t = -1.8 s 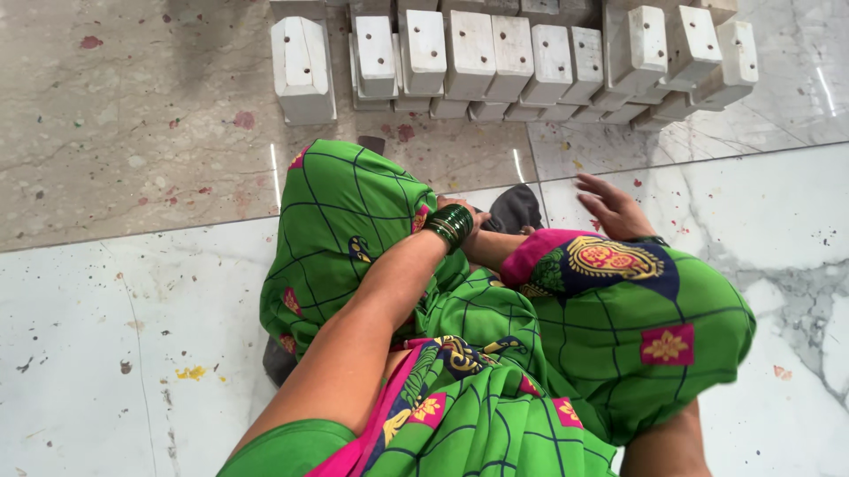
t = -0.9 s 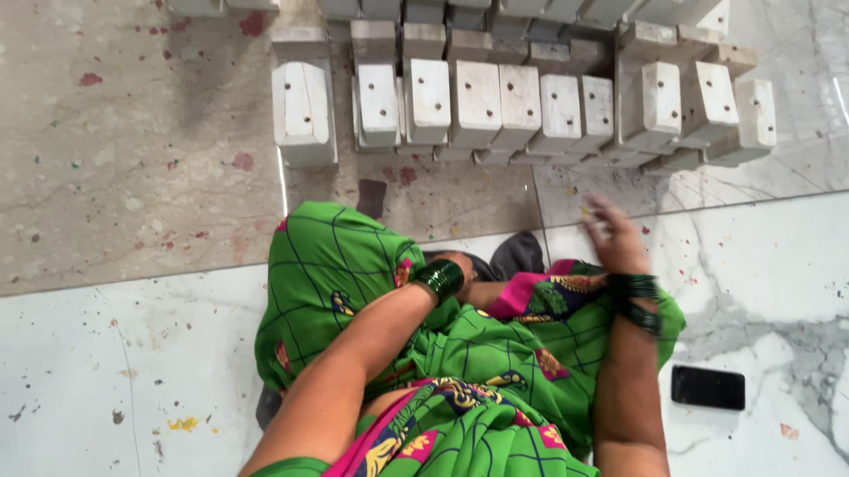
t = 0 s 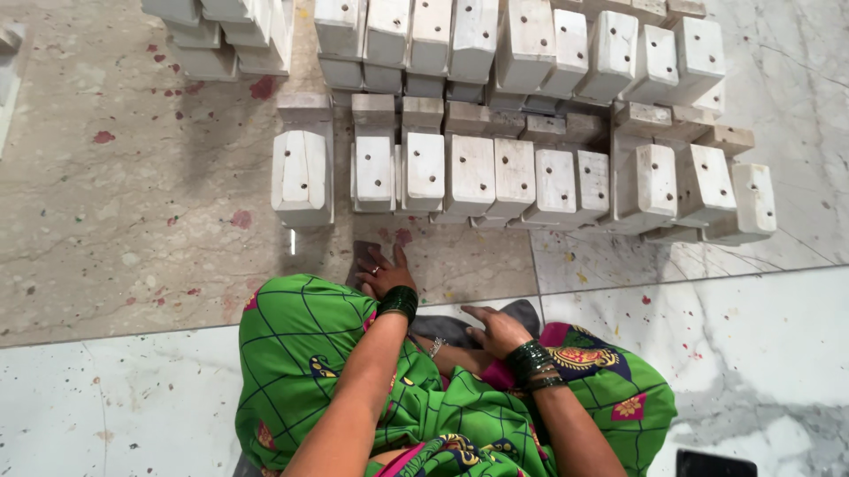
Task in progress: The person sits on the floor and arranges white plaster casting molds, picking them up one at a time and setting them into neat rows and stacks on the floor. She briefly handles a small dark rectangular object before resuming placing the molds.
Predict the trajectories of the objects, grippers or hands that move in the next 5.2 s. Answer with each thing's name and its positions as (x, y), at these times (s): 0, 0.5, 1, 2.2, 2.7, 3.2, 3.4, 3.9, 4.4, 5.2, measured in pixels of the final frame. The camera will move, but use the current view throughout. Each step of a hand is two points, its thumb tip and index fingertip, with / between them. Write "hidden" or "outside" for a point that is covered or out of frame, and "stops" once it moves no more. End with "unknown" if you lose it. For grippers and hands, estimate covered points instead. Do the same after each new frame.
small dark rectangular sandpaper piece: (365, 256) (457, 276) (462, 276) (414, 238) (368, 190) (347, 144) (347, 165) (403, 136) (409, 219) (473, 273)
left hand: (391, 268)/(393, 237) (446, 306)/(464, 262) (474, 287)/(457, 251) (433, 261)/(423, 222) (409, 211)/(387, 177) (402, 197)/(365, 168) (406, 211)/(367, 172) (406, 219)/(362, 173) (392, 226)/(365, 175) (344, 185)/(312, 144)
right hand: (470, 330)/(465, 306) (471, 323)/(467, 299) (472, 316)/(479, 280) (417, 278)/(435, 230) (401, 223)/(393, 175) (391, 157)/(367, 131) (383, 171)/(366, 150) (439, 148)/(413, 124) (456, 236)/(432, 212) (500, 286)/(481, 264)

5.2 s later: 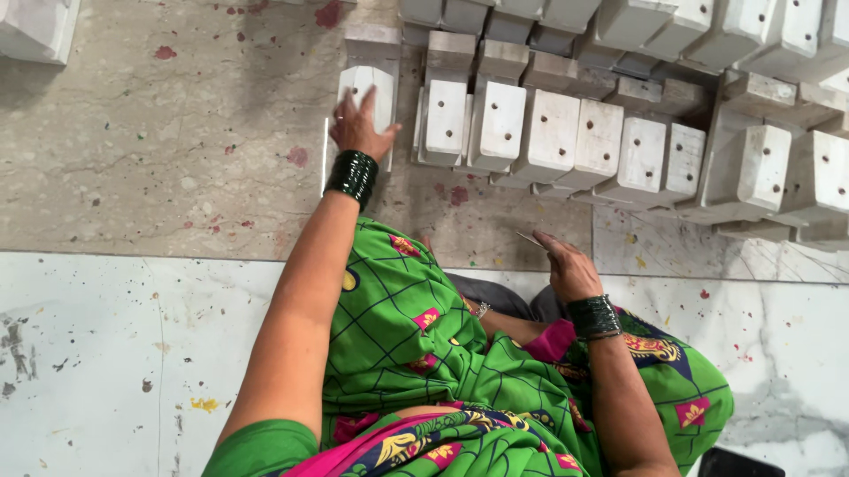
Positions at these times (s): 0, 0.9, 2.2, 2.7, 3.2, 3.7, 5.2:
small dark rectangular sandpaper piece: (533, 241) (538, 234) (475, 242) (475, 224) (482, 231) stops
wide white mold with cracked, bevelled top: (367, 93) (360, 102) (359, 140) stops
left hand: (402, 131)/(375, 82) (392, 160)/(364, 98) (361, 201)/(350, 130) (342, 205)/(335, 134) (341, 206)/(335, 136) (366, 190)/(357, 136) (387, 197)/(379, 181)
right hand: (553, 258)/(536, 232) (555, 251)/(540, 225) (490, 253)/(480, 230) (470, 247)/(473, 225) (438, 260)/(435, 235) (437, 286)/(449, 262) (466, 264)/(467, 236)

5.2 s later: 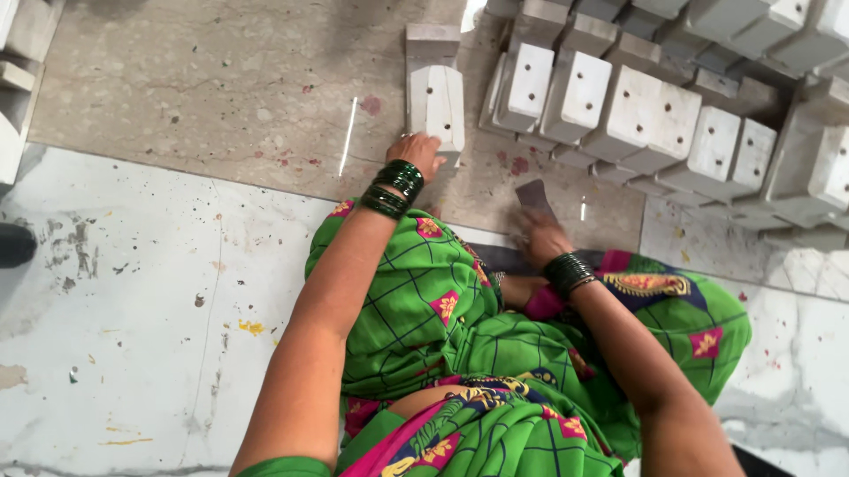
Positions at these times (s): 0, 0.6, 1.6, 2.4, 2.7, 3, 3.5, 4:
small dark rectangular sandpaper piece: (535, 201) (525, 198) (506, 200) (432, 110) (438, 169) (434, 134) (452, 163) (455, 116)
wide white mold with cracked, bevelled top: (435, 97) (429, 97) (431, 135) (425, 129) (432, 133) stops
left hand: (444, 161)/(438, 145) (458, 150)/(430, 91) (454, 135)/(432, 113) (397, 105)/(403, 116) (400, 107)/(408, 118) (398, 106)/(406, 119) (414, 108)/(416, 122) (414, 109)/(416, 121)
right hand: (509, 239)/(512, 213) (507, 233)/(518, 193) (493, 218)/(503, 182) (421, 140)/(421, 105) (436, 205)/(431, 174) (428, 167)/(426, 134) (446, 194)/(450, 158) (443, 134)/(454, 104)

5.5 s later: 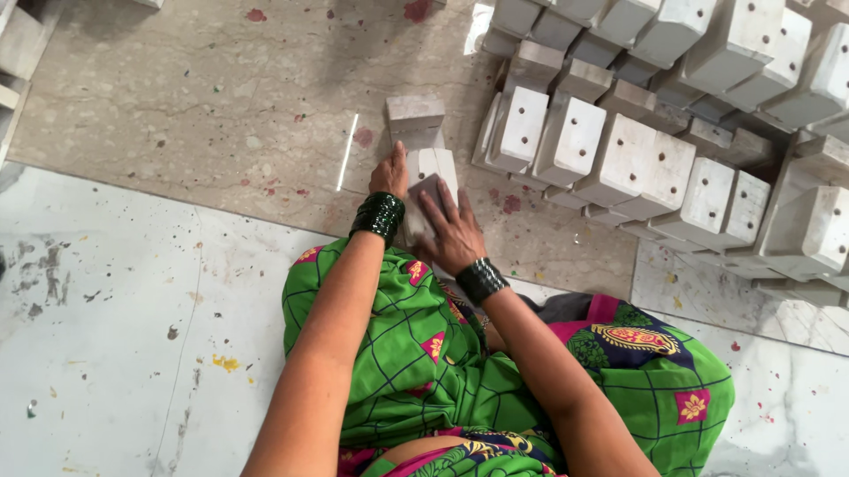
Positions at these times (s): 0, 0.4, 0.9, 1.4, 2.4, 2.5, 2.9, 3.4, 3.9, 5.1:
small dark rectangular sandpaper piece: (428, 193) (431, 208) (438, 198) (459, 250) (561, 256) (564, 259) (544, 266) (532, 262) (527, 262) (418, 142)
wide white mold with cracked, bevelled top: (423, 166) (424, 167) (427, 165) (429, 170) (425, 163) (426, 164) (425, 163) (431, 162) (435, 157) (428, 118)
left hand: (402, 134)/(407, 147) (414, 140)/(415, 143) (419, 135)/(416, 135) (443, 153)/(420, 134) (470, 219)/(439, 154) (472, 219)/(439, 154) (463, 220)/(437, 152) (453, 216)/(434, 151) (452, 215)/(438, 149) (456, 160)/(413, 126)
right hand: (417, 235)/(422, 193) (446, 246)/(426, 209) (460, 233)/(431, 196) (469, 282)/(456, 251) (574, 278)/(557, 248) (575, 277)/(556, 248) (558, 282)/(538, 251) (548, 280)/(532, 251) (546, 280)/(527, 250) (399, 186)/(395, 146)

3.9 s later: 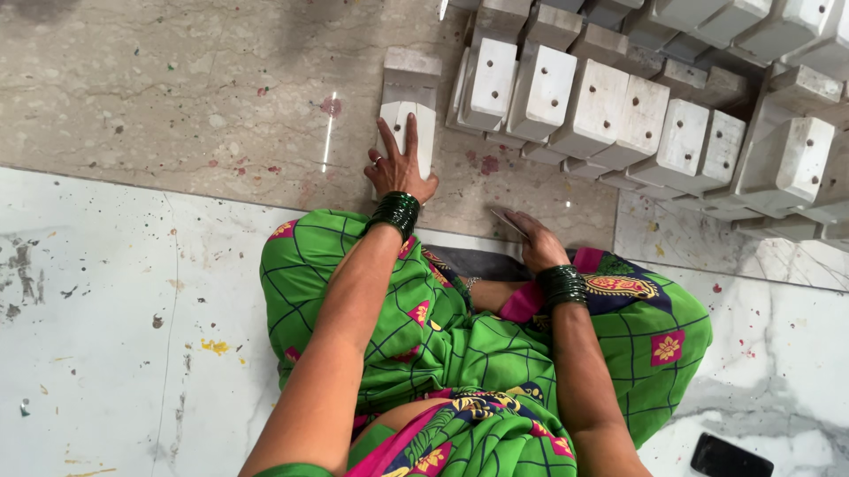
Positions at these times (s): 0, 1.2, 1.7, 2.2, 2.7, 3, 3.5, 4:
small dark rectangular sandpaper piece: (509, 223) (387, 107) (370, 44) (368, 35) (375, 51) (395, 100) (428, 181) (412, 170)
wide white mold with cracked, bevelled top: (407, 122) (395, 80) (381, 17) (381, 8) (379, 12) (380, 27) stops
left hand: (431, 182)/(410, 114) (430, 124)/(382, 91) (412, 72)/(371, 39) (410, 65)/(369, 35) (400, 78)/(359, 42) (460, 162)/(451, 125) (432, 147)/(412, 119) (412, 140)/(405, 114)
right hand: (529, 239)/(509, 211) (372, 155)/(364, 113) (356, 89)/(346, 48) (352, 79)/(341, 32) (359, 101)/(360, 42) (406, 166)/(412, 125) (430, 198)/(428, 158) (448, 104)/(474, 48)

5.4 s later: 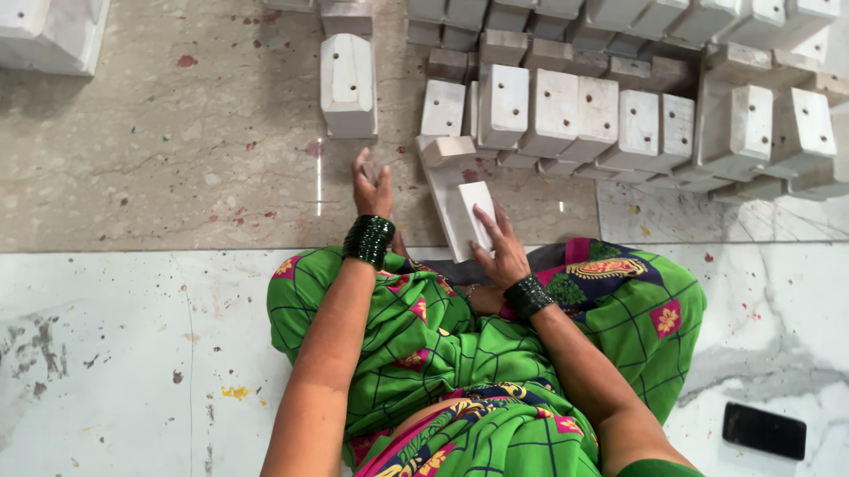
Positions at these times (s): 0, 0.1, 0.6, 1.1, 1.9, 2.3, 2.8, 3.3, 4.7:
small dark rectangular sandpaper piece: (370, 172) (363, 168) (340, 199) stops
narrow white mold with two holes: (459, 199) (458, 200) (462, 191) (459, 193) (450, 229) (516, 243) (509, 192) (358, 243) (353, 178)
left hand: (385, 160)/(363, 138) (378, 161)/(345, 130) (411, 172)/(365, 141) (418, 182)/(359, 153) (451, 224)/(455, 207) (501, 228)/(496, 138) (497, 151)/(495, 130) (371, 240)/(357, 210) (347, 185)/(348, 169)
right hand: (474, 247)/(477, 208) (473, 251)/(474, 211) (487, 248)/(480, 198) (468, 236)/(490, 183) (455, 279)/(486, 221) (491, 311)/(543, 238) (499, 272)/(575, 181) (500, 215)/(514, 152) (587, 216)/(570, 193)

